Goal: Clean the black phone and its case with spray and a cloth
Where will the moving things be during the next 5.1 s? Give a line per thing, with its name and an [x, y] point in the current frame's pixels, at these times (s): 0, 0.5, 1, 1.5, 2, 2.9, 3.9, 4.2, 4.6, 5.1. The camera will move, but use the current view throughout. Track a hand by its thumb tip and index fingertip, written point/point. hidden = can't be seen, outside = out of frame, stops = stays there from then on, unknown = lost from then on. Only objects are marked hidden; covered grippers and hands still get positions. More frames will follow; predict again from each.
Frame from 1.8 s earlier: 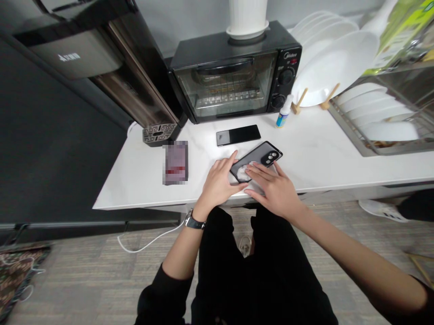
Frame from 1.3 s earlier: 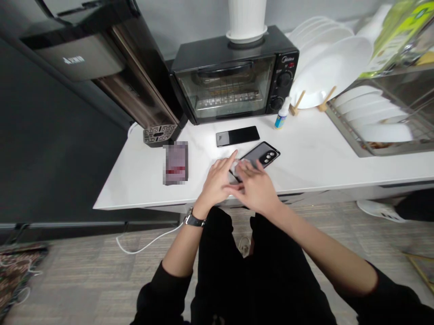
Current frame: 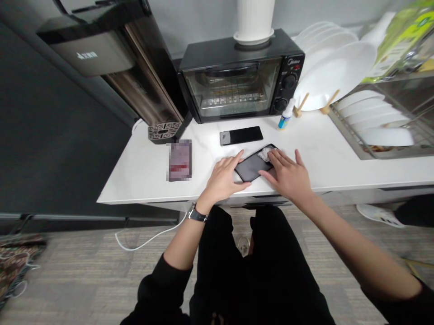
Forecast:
small light grey cleaning cloth: [267, 154] [245, 174] [239, 171] [260, 153] [263, 161] [267, 154] [248, 173] [266, 152] [247, 172] [241, 174]
right hand: [260, 169]/[267, 151] [245, 190]/[243, 175] [225, 191]/[236, 168] [249, 170]/[258, 153] [262, 177]/[263, 161] [253, 169]/[267, 152] [246, 189]/[248, 171] [251, 171]/[265, 151] [241, 197]/[246, 173] [222, 200]/[236, 171]

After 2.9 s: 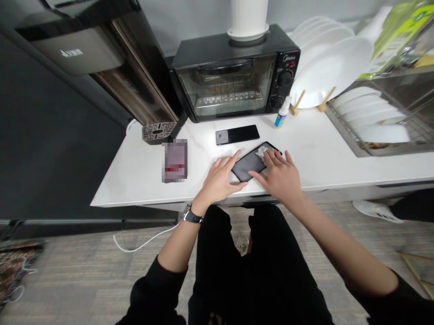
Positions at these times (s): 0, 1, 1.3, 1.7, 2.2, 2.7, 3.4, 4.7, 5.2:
small light grey cleaning cloth: [264, 153] [245, 173] [263, 152] [244, 172] [238, 174] [255, 155] [247, 158] [265, 152] [267, 151]
right hand: [250, 169]/[264, 151] [243, 190]/[245, 171] [248, 171]/[262, 150] [238, 198]/[243, 173] [219, 201]/[233, 171] [240, 176]/[251, 157] [232, 179]/[245, 157] [252, 171]/[264, 150] [259, 170]/[264, 152]

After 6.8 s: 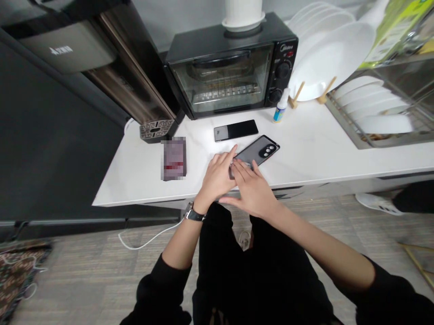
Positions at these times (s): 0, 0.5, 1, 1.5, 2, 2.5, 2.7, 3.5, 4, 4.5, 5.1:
small light grey cleaning cloth: [235, 166] [258, 147] [264, 143] [254, 149] [247, 155] [251, 161] [267, 141] [260, 142] [261, 145] [254, 155] [253, 155]
left hand: [239, 173]/[238, 145] [245, 175]/[240, 145] [247, 176]/[241, 144] [248, 176]/[240, 145] [247, 175]/[240, 145] [244, 175]/[240, 144] [249, 176]/[240, 145] stops
right hand: [220, 197]/[231, 164] [236, 169]/[254, 146] [252, 161]/[261, 141] [248, 172]/[254, 149] [240, 180]/[246, 156] [229, 196]/[235, 169] [250, 161]/[258, 144] [240, 172]/[249, 150] [255, 166]/[260, 148] [252, 178]/[252, 160] [250, 176]/[252, 160]

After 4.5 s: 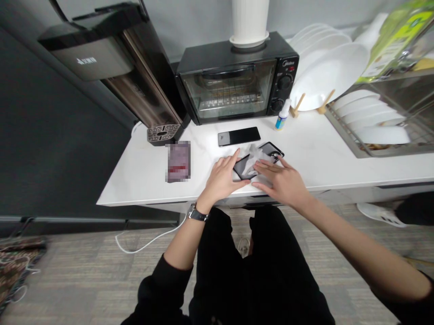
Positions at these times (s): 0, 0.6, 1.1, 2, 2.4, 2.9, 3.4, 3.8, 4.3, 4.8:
small light grey cleaning cloth: [255, 161] [254, 160] [246, 166] [262, 149] [259, 156] [247, 166] [245, 168] [252, 155] [265, 149] [264, 149]
right hand: [253, 182]/[254, 166] [251, 181]/[253, 165] [239, 190]/[242, 172] [245, 173]/[257, 154] [257, 176]/[258, 162] [247, 189]/[247, 173] [231, 202]/[236, 177] [234, 183]/[246, 164] [251, 170]/[260, 154] [261, 168]/[267, 153]

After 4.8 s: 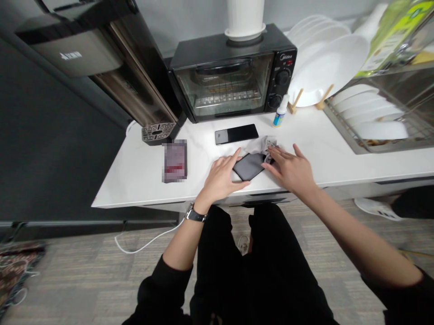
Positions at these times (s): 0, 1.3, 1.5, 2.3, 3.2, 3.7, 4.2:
small light grey cleaning cloth: [262, 147] [243, 162] [248, 162] [251, 152] [260, 147] [255, 150] [248, 159]
right hand: [260, 167]/[265, 151] [224, 190]/[235, 167] [247, 184]/[248, 170] [241, 172]/[249, 155] [258, 165]/[260, 152] [258, 169]/[258, 155] [258, 175]/[255, 161]

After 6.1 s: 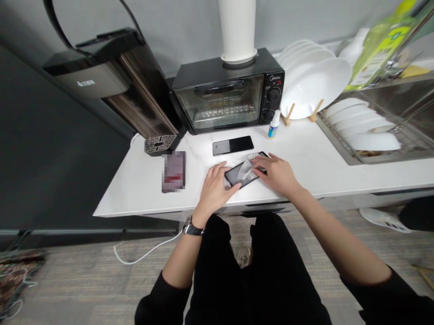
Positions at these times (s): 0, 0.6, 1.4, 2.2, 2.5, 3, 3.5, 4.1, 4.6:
small light grey cleaning cloth: [250, 167] [241, 166] [222, 187] [253, 159] [227, 186] [228, 183] [227, 185] [232, 180] [231, 181]
left hand: [240, 184]/[233, 170] [232, 181]/[236, 177] [231, 187]/[234, 188] [233, 179]/[236, 173] [230, 187]/[233, 185] stops
right hand: [253, 169]/[250, 168] [242, 170]/[238, 166] [215, 205]/[221, 175] [237, 171]/[249, 152] [222, 205]/[222, 172] [221, 210]/[220, 175] [220, 212]/[217, 178] [231, 198]/[229, 167] [229, 201]/[227, 169]

